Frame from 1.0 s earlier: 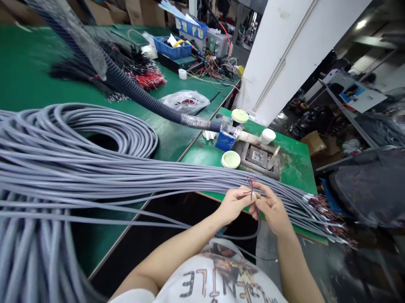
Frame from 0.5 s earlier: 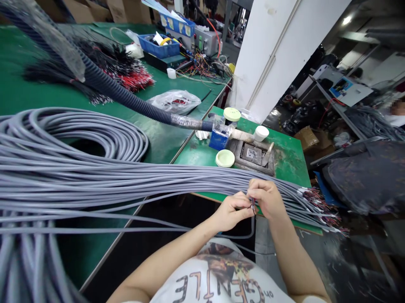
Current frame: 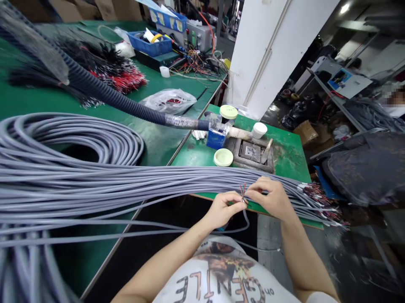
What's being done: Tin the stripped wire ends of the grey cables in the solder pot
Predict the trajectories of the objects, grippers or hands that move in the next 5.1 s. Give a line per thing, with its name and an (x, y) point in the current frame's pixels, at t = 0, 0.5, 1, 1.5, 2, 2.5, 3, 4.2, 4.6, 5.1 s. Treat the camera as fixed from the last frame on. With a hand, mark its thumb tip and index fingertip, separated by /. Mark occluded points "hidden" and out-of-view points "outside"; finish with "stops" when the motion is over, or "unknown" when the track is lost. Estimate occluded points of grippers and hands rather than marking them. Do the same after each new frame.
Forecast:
grey cable with stripped wire ends: (247, 221) (244, 220) (243, 222) (240, 221) (237, 217) (236, 215) (240, 221) (251, 212) (276, 184) (265, 173)
left hand: (246, 205)/(246, 207) (239, 199)/(240, 203) (238, 201)/(242, 206) (236, 198)/(238, 201) (229, 188)/(232, 189) (228, 188)/(232, 191) (237, 202)/(241, 204) (229, 182)/(234, 176) (233, 231)/(244, 219) (226, 199)/(227, 182)
right hand: (247, 192)/(249, 196) (250, 190)/(247, 193) (246, 190)/(242, 189) (238, 184)/(237, 185) (247, 204)/(236, 200) (242, 202)/(232, 199) (234, 182)/(233, 185) (242, 198)/(235, 192) (244, 146)/(240, 144) (234, 140)/(232, 140)

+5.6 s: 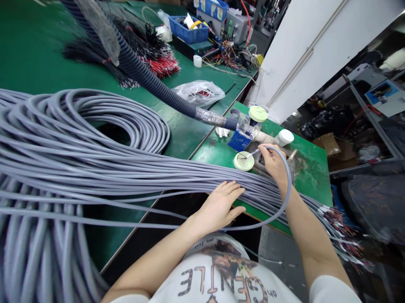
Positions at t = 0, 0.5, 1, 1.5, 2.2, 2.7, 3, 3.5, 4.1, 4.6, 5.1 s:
grey cable with stripped wire ends: (289, 189) (315, 190) (303, 184) (335, 208) (271, 243) (271, 260) (265, 251) (262, 250) (261, 248) (264, 247) (262, 244)
left hand: (244, 210)/(248, 191) (243, 208)/(246, 190) (243, 207)/(246, 189) (248, 205)/(252, 195) (262, 218)/(269, 221) (264, 225)/(266, 223) (253, 209)/(248, 207) (258, 206)/(252, 206) stops
right hand: (263, 148)/(259, 147) (303, 150)/(297, 150) (295, 150)/(292, 151) (310, 171)/(303, 164) (276, 252)/(264, 247) (264, 231)/(250, 236) (259, 222)/(251, 227) (253, 221)/(247, 228) (255, 219)/(246, 223) (257, 208)/(253, 207) (255, 204)/(253, 208)

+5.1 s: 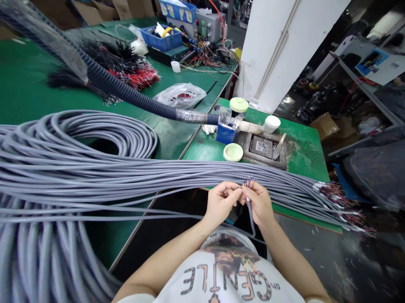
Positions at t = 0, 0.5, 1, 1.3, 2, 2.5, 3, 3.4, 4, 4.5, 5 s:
grey cable with stripped wire ends: (252, 221) (259, 211) (287, 189) (286, 186) (287, 181) (286, 177) (285, 206) (287, 217) (338, 300) (290, 245) (279, 232)
left hand: (241, 188)/(239, 190) (250, 182)/(248, 185) (244, 178)/(246, 177) (244, 178)/(247, 177) (244, 178)/(247, 177) (244, 177)/(246, 177) (245, 177)/(246, 178) (241, 176)/(246, 181) (256, 189)/(258, 189) (269, 209)/(271, 211) (262, 200)/(265, 201)
right hand: (242, 187)/(242, 192) (252, 178)/(252, 183) (272, 147)/(275, 153) (266, 146)/(272, 151) (266, 146)/(268, 148) (268, 143)/(273, 150) (269, 175)/(271, 186) (275, 182)/(274, 197) (343, 255)/(334, 259) (275, 216)/(273, 228) (265, 205)/(263, 218)

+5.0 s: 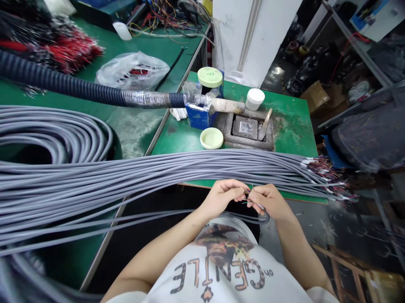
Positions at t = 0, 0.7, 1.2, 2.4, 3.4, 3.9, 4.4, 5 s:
grey cable with stripped wire ends: (265, 217) (273, 219) (252, 221) stops
grey cable with stripped wire ends: (247, 221) (247, 221) (266, 228) (262, 211) (265, 238) (266, 241) (273, 246) (256, 216)
left hand: (244, 189)/(248, 190) (240, 185)/(244, 185) (254, 196)/(255, 184) (251, 191)/(246, 200) (244, 195)/(243, 191) (242, 191)/(242, 193) (246, 189)/(244, 187) (248, 184)/(245, 186)
right hand: (248, 194)/(248, 207) (261, 193)/(261, 207) (281, 221)/(278, 217) (257, 213)/(253, 205) (253, 207)/(248, 213) (251, 206)/(246, 213) (248, 202)/(251, 177) (250, 188)/(245, 176)

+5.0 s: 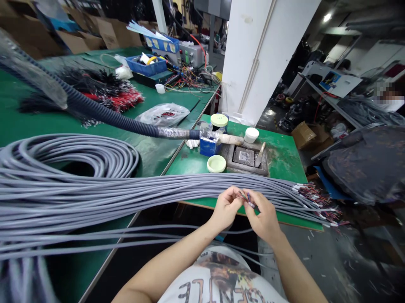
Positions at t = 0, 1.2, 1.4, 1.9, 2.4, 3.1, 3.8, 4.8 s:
grey cable with stripped wire ends: (252, 227) (257, 208) (255, 208) (255, 208) (268, 201) (268, 206) (267, 203) (256, 221)
left hand: (245, 199)/(243, 200) (227, 194)/(229, 190) (225, 196)/(230, 192) (224, 197)/(230, 192) (225, 196)/(229, 192) (225, 196)/(228, 192) (225, 196)/(229, 192) (246, 193)/(248, 189)
right hand: (247, 204)/(243, 193) (229, 161)/(233, 166) (220, 157)/(224, 161) (216, 159)/(219, 161) (250, 152)/(252, 156) (252, 156)/(253, 158) (254, 156)/(256, 161) (249, 188)/(252, 196)

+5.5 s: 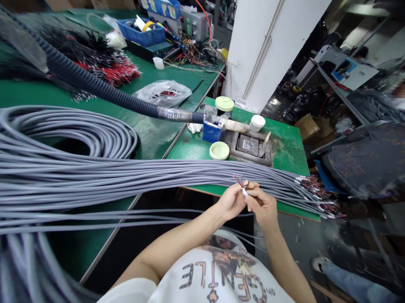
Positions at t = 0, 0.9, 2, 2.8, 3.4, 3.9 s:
grey cable with stripped wire ends: (251, 210) (252, 207) (246, 209) (245, 206) (268, 200) (266, 169)
left hand: (248, 183)/(256, 190) (260, 202)/(258, 203) (241, 187)/(245, 189) (244, 187)/(246, 190) (235, 174)/(242, 170) (217, 179)/(218, 168)
right hand: (246, 197)/(244, 196) (264, 177)/(260, 181) (254, 187)/(251, 186) (254, 180)/(251, 180) (252, 173)/(247, 164) (236, 137)/(232, 135)

